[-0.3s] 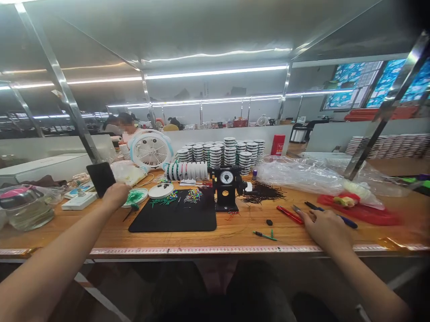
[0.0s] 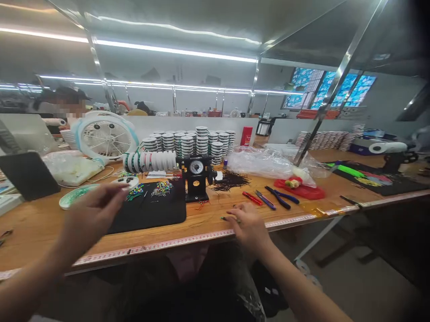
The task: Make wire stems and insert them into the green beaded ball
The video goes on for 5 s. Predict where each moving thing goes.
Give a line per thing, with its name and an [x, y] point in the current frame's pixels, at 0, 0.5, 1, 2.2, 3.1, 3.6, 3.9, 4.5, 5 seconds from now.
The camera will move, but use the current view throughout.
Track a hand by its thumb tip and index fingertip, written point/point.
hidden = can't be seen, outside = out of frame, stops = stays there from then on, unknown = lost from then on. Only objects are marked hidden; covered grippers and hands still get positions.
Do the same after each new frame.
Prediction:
thin dark wire with green beads: [230, 219] [205, 273] [199, 282] [180, 292] [217, 245] [230, 228] [229, 229] [225, 227] [223, 227]
left hand: [127, 194]/[125, 190] [202, 260]/[207, 265] [171, 267]/[170, 290] [175, 269]/[173, 296] [183, 236]/[172, 259] [176, 203]/[169, 218] [171, 206]/[171, 209] [189, 239]/[188, 246] [195, 242]/[197, 243]
right hand: [231, 215]/[229, 213] [211, 271]/[211, 279] [201, 278]/[197, 283] [196, 318]/[202, 317] [218, 221]/[217, 226] [196, 230]/[200, 238] [195, 231]/[199, 239] [184, 225]/[185, 233] [183, 230]/[184, 237]

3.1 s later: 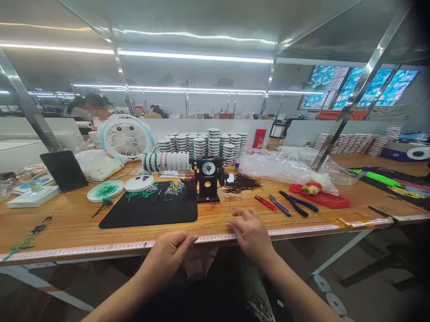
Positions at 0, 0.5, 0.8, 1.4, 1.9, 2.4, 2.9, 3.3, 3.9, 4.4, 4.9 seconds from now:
thin dark wire with green beads: [227, 245] [240, 230] [238, 231] [236, 229] [235, 228] [235, 229] [229, 230] [229, 229] [229, 230] [232, 229] [204, 234]
left hand: [195, 233]/[185, 254] [189, 201]/[182, 214] [184, 204]/[183, 207] [201, 236]/[200, 242] [207, 239]/[209, 240] [191, 232]/[192, 238] [193, 230]/[183, 253] [194, 232]/[182, 254] [200, 233]/[193, 260] [204, 237]/[203, 237] [201, 230]/[202, 232]
right hand: [230, 221]/[228, 226] [207, 228]/[211, 237] [207, 229]/[210, 237] [196, 222]/[197, 230] [195, 227]/[196, 234] [207, 225]/[210, 234] [204, 238]/[207, 250] [204, 241]/[206, 253] [206, 235]/[204, 248] [209, 232]/[209, 243] [208, 225]/[210, 237]

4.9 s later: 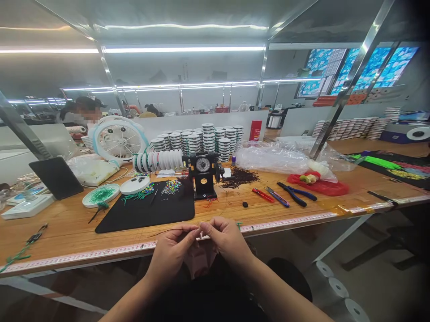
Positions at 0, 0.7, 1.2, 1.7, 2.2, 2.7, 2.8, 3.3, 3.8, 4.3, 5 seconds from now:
thin dark wire with green beads: [203, 233] [206, 223] [208, 221] [208, 225] [206, 222] [206, 223] [205, 223] [203, 224] [202, 224] [199, 227] [217, 229]
left hand: [197, 230]/[198, 231] [205, 220]/[206, 223] [207, 220]/[210, 224] [193, 221]/[194, 211] [196, 218]/[196, 222] [205, 220]/[204, 224] [206, 221]/[206, 224] [173, 208]/[178, 207] [167, 209]/[171, 210] [196, 216]/[204, 222] [170, 191]/[170, 194]
right hand: [203, 224]/[206, 236] [210, 218]/[209, 226] [210, 221]/[212, 229] [210, 224]/[212, 231] [208, 223]/[208, 228] [209, 223]/[208, 228] [208, 224]/[206, 227] [208, 223]/[209, 231] [207, 223]/[208, 230] [200, 228]/[201, 239] [210, 236]/[212, 245]

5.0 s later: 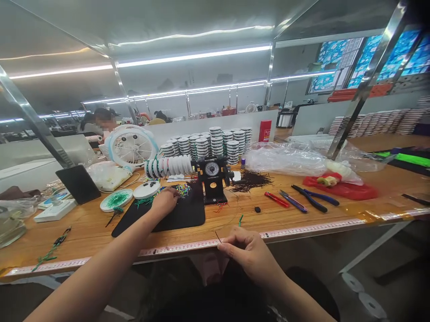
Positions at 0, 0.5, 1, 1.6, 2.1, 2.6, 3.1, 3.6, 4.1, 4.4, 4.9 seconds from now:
thin dark wire with green beads: [228, 236] [219, 231] [214, 234] [216, 219] [220, 219] [215, 227] [215, 228] [217, 229] [221, 234] [239, 233] [239, 231]
left hand: [179, 196]/[180, 198] [197, 204]/[197, 205] [204, 217]/[203, 217] [211, 224]/[215, 222] [209, 222]/[212, 224] [211, 225]/[213, 227] [211, 229]/[214, 233] [212, 232]/[218, 234] [220, 235]/[222, 244] [222, 234]/[221, 244] [218, 225]/[214, 227]
right hand: [221, 243]/[224, 253] [212, 227]/[215, 234] [207, 228]/[208, 231] [213, 219]/[207, 220] [231, 200]/[232, 206] [216, 233]/[212, 227] [223, 228]/[221, 236] [223, 228]/[223, 233] [226, 234]/[225, 240] [242, 208]/[242, 211] [235, 206]/[236, 213]

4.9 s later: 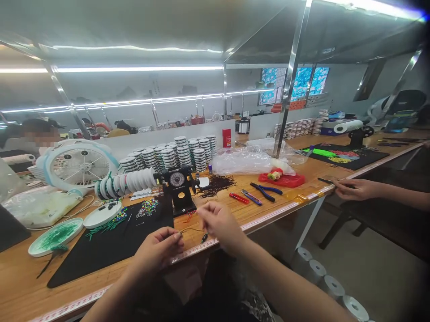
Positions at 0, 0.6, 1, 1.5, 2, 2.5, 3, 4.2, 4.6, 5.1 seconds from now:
thin dark wire with green beads: [204, 236] [186, 220] [203, 232] [204, 233] [205, 234] [186, 216] [185, 214] [182, 213] [195, 227] [178, 214]
left hand: [184, 235]/[181, 238] [184, 219]/[181, 220] [186, 216]/[183, 218] [189, 214]/[188, 218] [188, 214]/[187, 218] [184, 211]/[182, 214] [184, 213]/[179, 217] [183, 209]/[179, 214] [182, 220]/[184, 215] [179, 210]/[176, 215]
right hand: [197, 212]/[199, 219] [191, 227]/[188, 231] [193, 213]/[192, 213] [192, 209]/[195, 213] [193, 207]/[195, 212] [186, 227]/[185, 229] [188, 217]/[188, 220] [185, 214]/[184, 218] [184, 198]/[183, 202] [181, 213]/[178, 218]

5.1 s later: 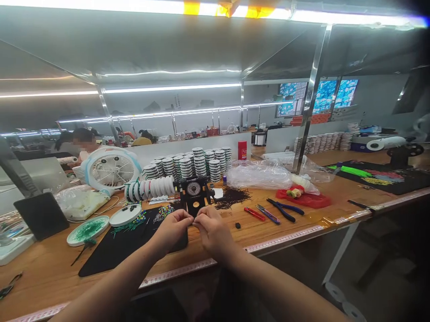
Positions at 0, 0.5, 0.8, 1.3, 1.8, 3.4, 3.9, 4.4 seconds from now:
thin dark wire with green beads: [193, 223] [207, 238] [192, 226] [205, 239] [195, 223] [207, 238] [214, 240] [215, 242]
left hand: [195, 219]/[191, 224] [191, 218]/[191, 223] [190, 217]/[189, 223] [192, 223]/[194, 224] [192, 218]/[192, 222] [208, 216]/[211, 220] [206, 218]/[210, 221] [208, 223]/[211, 227]
right hand: [196, 223]/[193, 227] [196, 209]/[200, 213] [193, 226]/[194, 229] [195, 207]/[195, 211] [196, 228]/[196, 233] [210, 211]/[211, 215] [209, 212]/[211, 215] [208, 223]/[210, 223]

